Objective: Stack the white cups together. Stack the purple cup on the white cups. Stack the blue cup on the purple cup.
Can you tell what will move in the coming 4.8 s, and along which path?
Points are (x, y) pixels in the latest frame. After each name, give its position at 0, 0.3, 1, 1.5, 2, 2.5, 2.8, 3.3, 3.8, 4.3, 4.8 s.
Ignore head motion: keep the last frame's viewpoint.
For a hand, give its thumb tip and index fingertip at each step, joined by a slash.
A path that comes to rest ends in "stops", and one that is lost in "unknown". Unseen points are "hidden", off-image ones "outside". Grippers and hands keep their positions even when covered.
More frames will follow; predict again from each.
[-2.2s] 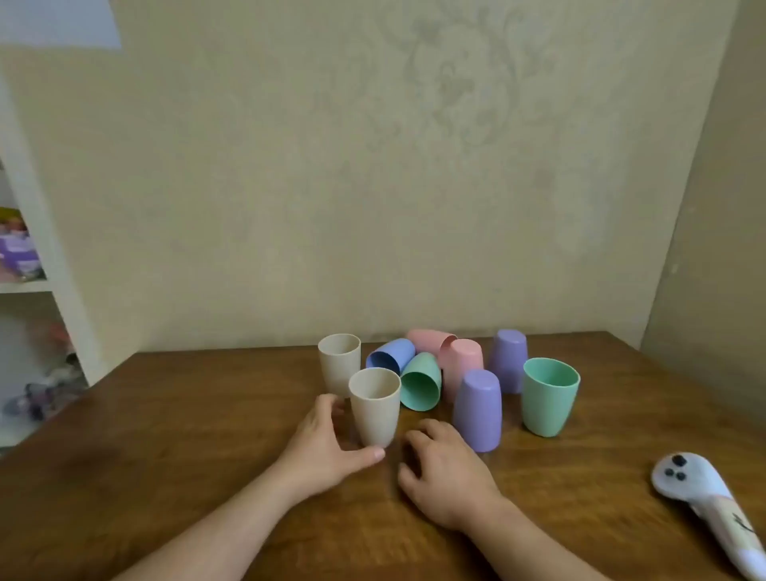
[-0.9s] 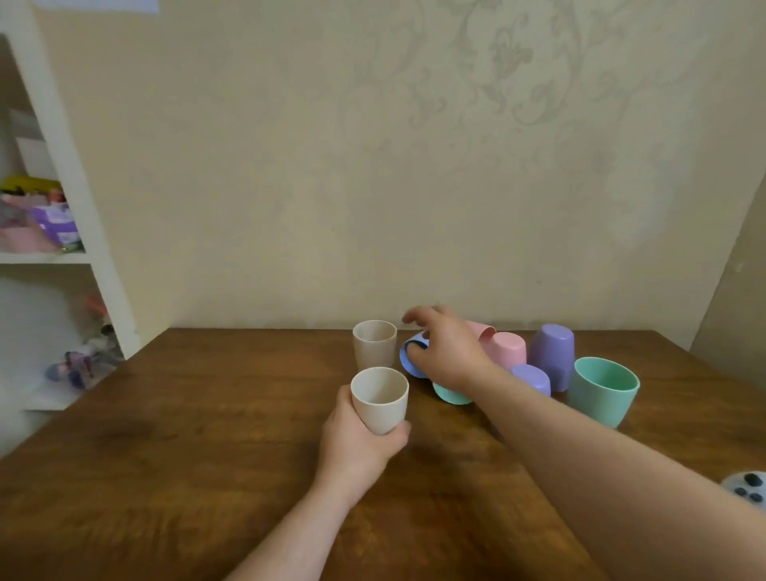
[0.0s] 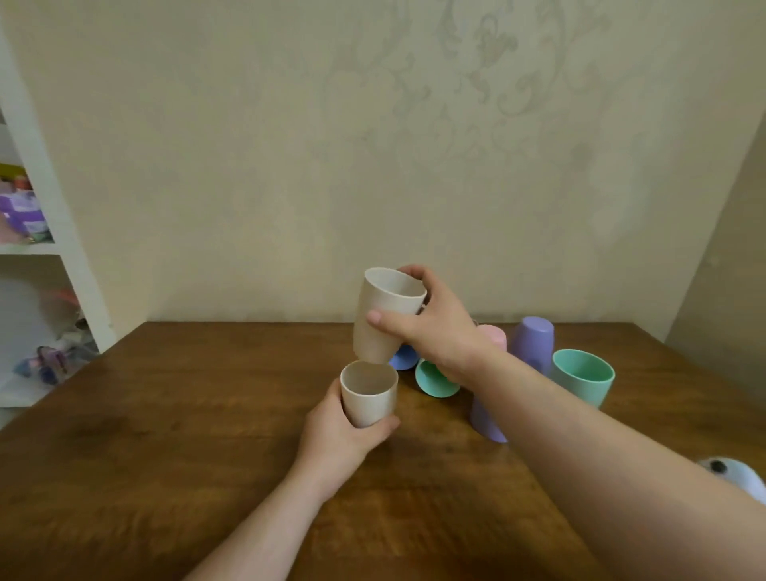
white plastic cup: (369, 395) (366, 412) (380, 411) (388, 410) (389, 409) (392, 426) (394, 428) (399, 439) (490, 420) (481, 418) (420, 408)
white plastic cup: (385, 313) (371, 369) (379, 369) (389, 369) (389, 368) (390, 369) (394, 369) (392, 386) (497, 390) (488, 388) (425, 380)
purple plastic cup: (487, 422) (487, 422) (487, 422) (511, 421) (483, 432) (479, 411) (481, 315) (404, 352) (527, 348) (520, 344) (450, 352)
blue plastic cup: (405, 358) (405, 358) (405, 358) (405, 358) (405, 358) (405, 358) (405, 358) (405, 358) (405, 358) (416, 354) (359, 403)
left hand: (401, 421)/(366, 377) (399, 423)/(368, 375) (408, 405)/(375, 357) (418, 407)/(380, 358) (417, 410)/(381, 362) (420, 389)/(391, 350) (427, 387)/(393, 344) (429, 410)/(409, 358) (396, 377)/(411, 360) (372, 370)/(408, 339) (347, 425)/(355, 357)
right hand: (369, 323)/(395, 283) (350, 393)/(377, 336) (440, 362)/(442, 305) (529, 408)/(475, 375) (461, 448)/(476, 391) (443, 420)/(470, 381) (421, 307)/(455, 283) (374, 378)/(396, 340) (465, 429)/(489, 385) (457, 428)/(480, 384) (396, 421)/(426, 381)

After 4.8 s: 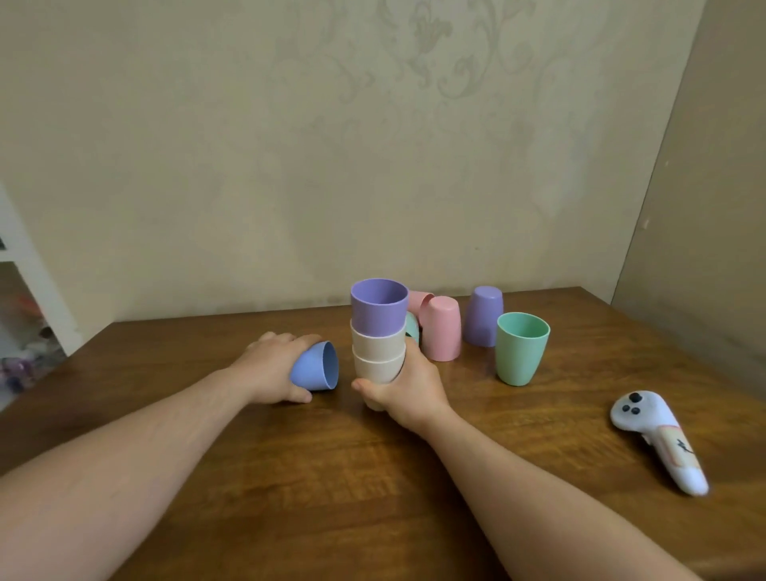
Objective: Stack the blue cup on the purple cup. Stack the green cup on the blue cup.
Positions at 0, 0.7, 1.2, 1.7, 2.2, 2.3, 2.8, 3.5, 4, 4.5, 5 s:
white plastic cup: (378, 374) (376, 374) (377, 374) (381, 379) (314, 367) (313, 365) (311, 365) (324, 384) stops
white plastic cup: (378, 346) (376, 346) (377, 348) (377, 344) (308, 336) (307, 335) (305, 337) (321, 338) (318, 339) stops
purple plastic cup: (378, 309) (377, 313) (379, 322) (372, 320) (301, 311) (300, 309) (298, 309) (313, 315) stops
blue plastic cup: (312, 367) (365, 236) (367, 274) (369, 280) (293, 274) (292, 273) (290, 273) (306, 276) (309, 277) (310, 279) (303, 288)
green plastic cup: (412, 328) (412, 328) (412, 328) (412, 328) (412, 328) (412, 328) (345, 344) (383, 354) (381, 353) (301, 191) (274, 234)
left hand: (315, 397)/(320, 335) (388, 247)/(357, 214) (390, 300)/(368, 263) (398, 359)/(371, 303) (335, 357)/(307, 326) (335, 356)/(305, 325) (335, 356)/(305, 326) (348, 338)/(301, 296) (345, 346)/(312, 304) (347, 340)/(311, 305) (351, 347)/(323, 323)
right hand: (356, 387)/(383, 349) (349, 381)/(379, 347) (351, 382)/(379, 343) (354, 387)/(377, 349) (411, 340)/(391, 306) (406, 333)/(377, 296) (367, 375)/(355, 319) (378, 370)/(409, 329) (377, 364)/(408, 326) (303, 188)/(348, 171) (282, 266)/(314, 239)

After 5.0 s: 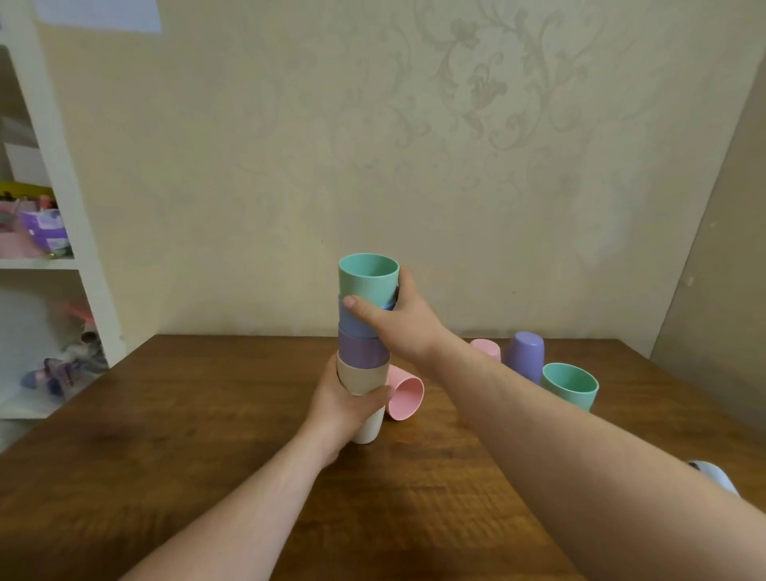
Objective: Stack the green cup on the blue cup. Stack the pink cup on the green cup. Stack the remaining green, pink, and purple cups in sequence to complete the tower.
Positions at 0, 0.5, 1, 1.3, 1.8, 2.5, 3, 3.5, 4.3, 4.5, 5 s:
white plastic cup: (367, 424) (395, 422) (439, 419) (437, 419) (429, 422) (424, 422) (427, 421) stops
white plastic cup: (363, 379) (391, 388) (433, 384) (433, 380) (434, 383) (430, 381) stops
purple plastic cup: (363, 351) (397, 352) (450, 355) (443, 355) (436, 355) (431, 355) stops
blue plastic cup: (360, 323) (402, 326) (455, 324) (445, 323) (438, 324) (433, 325) (440, 325) (438, 320) (429, 320) stops
green plastic cup: (369, 280) (423, 287) (505, 283) (487, 285) (476, 283) (476, 283) (498, 285) (491, 279) (475, 285) (475, 287) (466, 281)
pink plastic cup: (403, 393) (397, 380) (391, 368) (368, 377) (371, 391) (430, 218) (443, 251) (434, 249) stops
green plastic cup: (569, 386) (569, 386) (569, 386) (569, 386) (569, 386) (569, 386) (569, 386) (569, 386) (569, 386) (569, 386) (531, 403)
left hand: (396, 385)/(368, 357) (398, 446)/(375, 387) (392, 403)/(390, 355) (373, 410)/(363, 349) (384, 426)/(366, 352) (451, 240)/(424, 213) (464, 273)/(441, 254) (462, 270)/(433, 257) (458, 380)/(433, 342) stops
right hand: (344, 301)/(371, 276) (374, 368)/(405, 302) (425, 375)/(451, 327) (421, 375)/(445, 323) (410, 395)/(429, 366) (407, 395)/(428, 369) (406, 394)/(428, 366) (407, 394)/(430, 360) (485, 396)/(466, 367) (529, 372)/(543, 329) (500, 406)/(544, 355)

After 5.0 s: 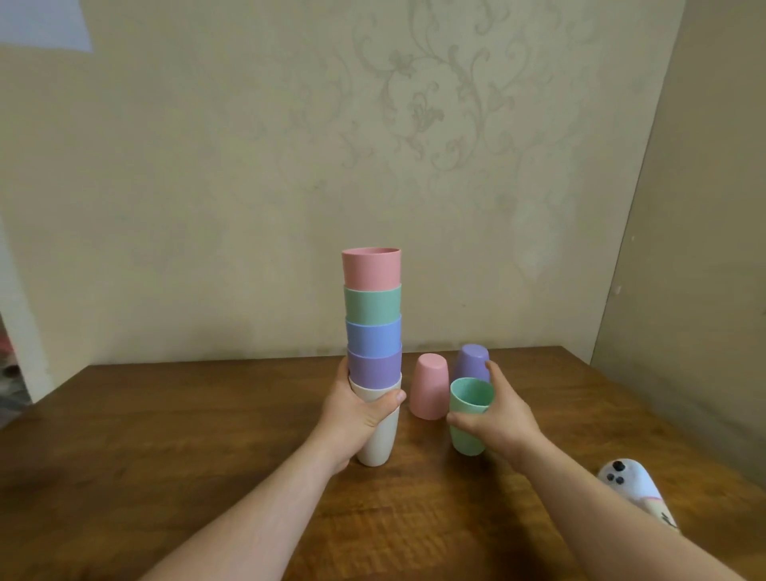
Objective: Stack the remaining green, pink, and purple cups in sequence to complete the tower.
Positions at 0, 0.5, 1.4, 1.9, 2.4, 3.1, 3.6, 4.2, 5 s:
white plastic cup: (377, 441) (376, 443) (375, 442) (372, 437) (362, 425) (362, 426) (363, 426) (362, 425) (380, 414)
white plastic cup: (375, 394) (375, 394) (375, 394) (375, 400) (365, 390) (365, 391) (365, 391) (365, 391) (384, 382)
purple plastic cup: (375, 370) (375, 372) (376, 373) (381, 375) (372, 366) (372, 366) (374, 366) (374, 366) (391, 359)
blue plastic cup: (373, 339) (374, 341) (377, 343) (386, 351) (376, 342) (376, 341) (380, 342) (380, 340) (395, 337)
green plastic cup: (470, 414) (441, 190) (385, 213) (377, 227) (366, 224) (368, 221) (365, 222) (358, 227) (390, 226)
pink plastic cup: (429, 386) (429, 386) (429, 386) (429, 386) (417, 393) (441, 296) (370, 158) (362, 183) (384, 194)
purple plastic cup: (472, 363) (472, 363) (472, 363) (472, 363) (472, 363) (472, 363) (472, 363) (472, 363) (458, 384)
left hand: (406, 396)/(378, 361) (407, 394)/(372, 355) (408, 396)/(370, 355) (408, 323)/(374, 296) (395, 317)/(367, 295) (398, 315)/(369, 294) (391, 311)/(363, 289) (389, 309)/(362, 290) (408, 308)/(381, 289)
right hand: (444, 419)/(487, 366) (425, 167)/(453, 172) (357, 247)/(383, 221) (418, 226)/(411, 229) (427, 398)/(410, 370) (416, 293)/(446, 285) (342, 196)/(384, 153) (342, 214)/(386, 169) (457, 392)/(451, 353)

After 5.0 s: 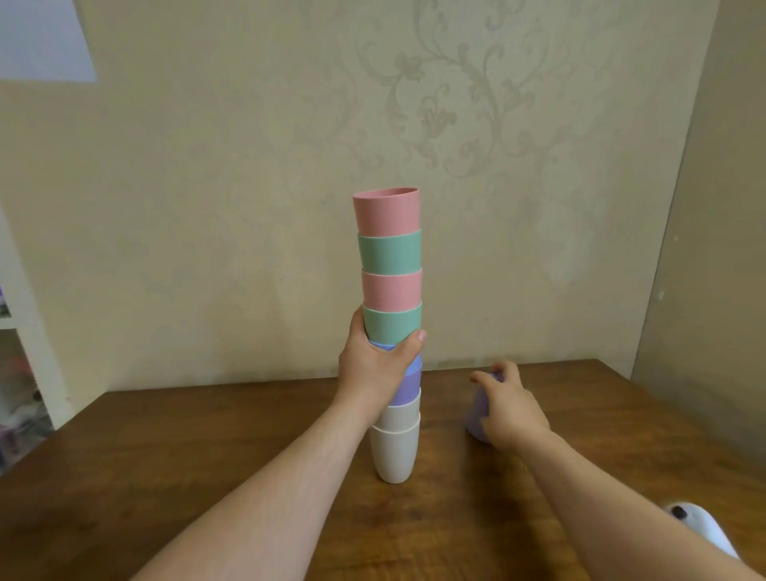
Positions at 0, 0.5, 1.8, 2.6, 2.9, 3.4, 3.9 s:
white plastic cup: (395, 454) (390, 472) (393, 472) (397, 473) (396, 469) (393, 428) (389, 418)
white plastic cup: (399, 417) (391, 431) (393, 430) (405, 431) (397, 430) (393, 399) (389, 389)
purple plastic cup: (406, 391) (395, 404) (394, 401) (403, 389) (396, 402) (392, 372) (390, 363)
blue plastic cup: (409, 365) (401, 376) (400, 369) (403, 363) (395, 370) (393, 344) (389, 337)
green plastic cup: (393, 326) (384, 335) (411, 338) (403, 330) (393, 336) (393, 313) (389, 308)
green plastic cup: (390, 254) (379, 261) (392, 258) (406, 252) (391, 261) (393, 249) (390, 244)
pink plastic cup: (388, 212) (374, 214) (383, 207) (407, 209) (390, 218) (394, 213) (388, 210)
purple plastic cup: (482, 412) (470, 440) (400, 39) (413, 161) (394, 170) stops
left hand: (422, 333)/(392, 311) (416, 351)/(387, 325) (428, 303)/(386, 265) (436, 396)/(398, 335) (415, 507)/(398, 458) (409, 456)/(390, 416) (402, 450)/(380, 414)
right hand: (482, 420)/(474, 375) (450, 463)/(484, 409) (391, 82)/(451, 60) (385, 268)/(412, 225) (392, 458)/(404, 409) (382, 448)/(394, 403) (376, 436)/(391, 399)

